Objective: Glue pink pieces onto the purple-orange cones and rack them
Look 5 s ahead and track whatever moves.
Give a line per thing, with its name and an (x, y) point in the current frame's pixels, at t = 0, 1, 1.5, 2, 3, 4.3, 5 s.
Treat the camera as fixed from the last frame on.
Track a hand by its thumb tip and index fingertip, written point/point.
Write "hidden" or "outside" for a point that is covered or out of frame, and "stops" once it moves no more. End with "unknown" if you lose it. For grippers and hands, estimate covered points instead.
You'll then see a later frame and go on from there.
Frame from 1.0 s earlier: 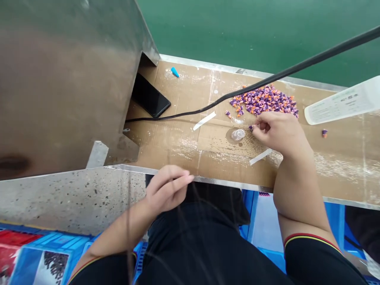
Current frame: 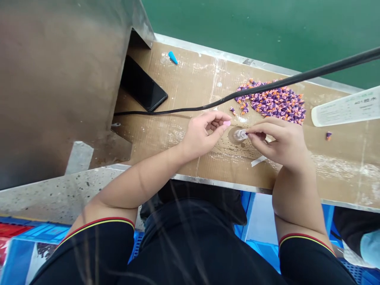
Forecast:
purple-orange cone: (246, 134) (253, 149) (261, 141) (240, 136) (238, 135) (242, 136) (335, 227)
small pink piece: (227, 123) (224, 119) (228, 126) (234, 133) (235, 133) (241, 133) (341, 230)
left hand: (230, 126)/(232, 121) (224, 122)/(231, 115) (231, 127)/(235, 121) (238, 134)/(236, 130) (241, 138)/(237, 135) (236, 153)/(244, 133) (235, 139)/(234, 118)
right hand: (250, 134)/(245, 135) (259, 151)/(254, 151) (261, 143)/(259, 140) (242, 140)/(239, 136) (234, 138)/(234, 134) (240, 139)/(240, 138) (326, 222)/(330, 227)

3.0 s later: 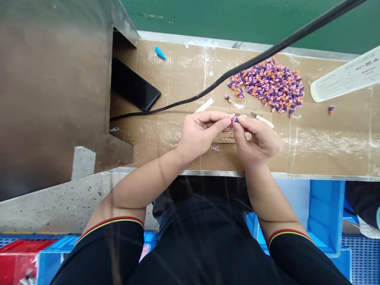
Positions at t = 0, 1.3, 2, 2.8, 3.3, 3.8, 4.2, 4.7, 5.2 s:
purple-orange cone: (236, 120) (240, 120) (347, 200) (274, 177) stops
small pink piece: (232, 118) (238, 117) (354, 202) (275, 174) stops
left hand: (239, 121)/(234, 120) (237, 137)/(242, 116) (233, 124)/(230, 103) (245, 123)/(231, 108) (241, 122)/(224, 108) (237, 121)/(225, 109) (236, 119)/(224, 108) (225, 113)/(218, 107) (225, 123)/(218, 107)
right hand: (232, 124)/(232, 120) (239, 124)/(238, 122) (337, 197)/(343, 201) (274, 175)/(274, 178) (276, 177)/(275, 178) (273, 178)/(274, 179) stops

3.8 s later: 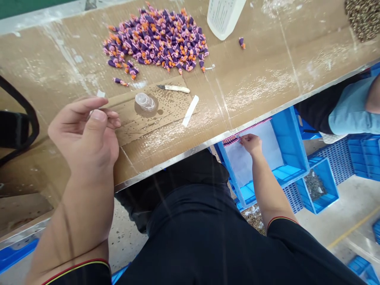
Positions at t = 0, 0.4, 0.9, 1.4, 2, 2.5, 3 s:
left hand: (107, 112)/(100, 101) (106, 109)/(100, 102) (105, 106)/(98, 103) (105, 119)/(99, 103) (105, 122)/(101, 102) (104, 121)/(101, 103) (105, 117)/(102, 103)

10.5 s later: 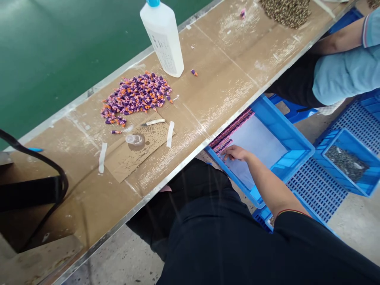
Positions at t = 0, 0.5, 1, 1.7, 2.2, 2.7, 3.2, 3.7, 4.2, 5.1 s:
purple-orange cone: (116, 132) (116, 132) (115, 135) (118, 137) (121, 147) (142, 140) (120, 151) (85, 162) (80, 162) (83, 163)
small pink piece: hidden hidden hidden (106, 157) (103, 155) (99, 156) (98, 157) (83, 163) (84, 159) (88, 160)
right hand: (220, 152)/(222, 155) (219, 126)/(216, 131) (121, 130)/(122, 132) (123, 133)/(123, 136) (128, 143)/(129, 147) (147, 136)/(149, 139) (127, 148)/(127, 150) (100, 158)/(89, 163) (94, 159)/(93, 163) (98, 158)/(96, 164)

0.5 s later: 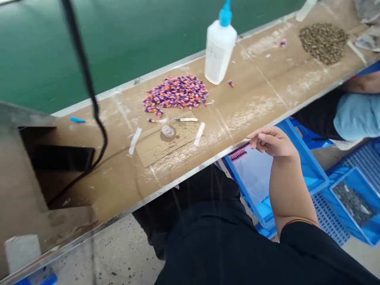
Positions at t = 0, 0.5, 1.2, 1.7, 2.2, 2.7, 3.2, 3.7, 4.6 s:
purple-orange cone: (153, 120) (151, 122) (159, 124) (159, 133) (175, 132) (162, 137) (133, 139) stops
small pink piece: hidden hidden (142, 139) (141, 137) (139, 137) (139, 138) (130, 140) (131, 137) (134, 138)
right hand: (252, 135)/(245, 139) (157, 118)/(156, 121) (163, 122)/(162, 124) (164, 132)/(164, 135) (180, 129)/(180, 132) (167, 136)/(167, 137) (143, 139)/(134, 141) (139, 139)/(136, 142) (141, 139)/(139, 143)

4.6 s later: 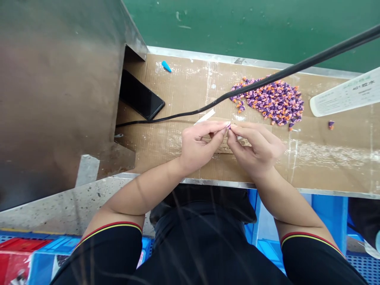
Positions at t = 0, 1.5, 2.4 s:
purple-orange cone: (229, 127) (257, 163) (302, 198)
small pink piece: (227, 125) (255, 160) (303, 195)
left hand: (229, 130)/(234, 127) (227, 134)/(231, 124) (223, 128)/(224, 120)
right hand: (231, 129)/(226, 132) (259, 163)/(253, 167) (302, 193)/(298, 189)

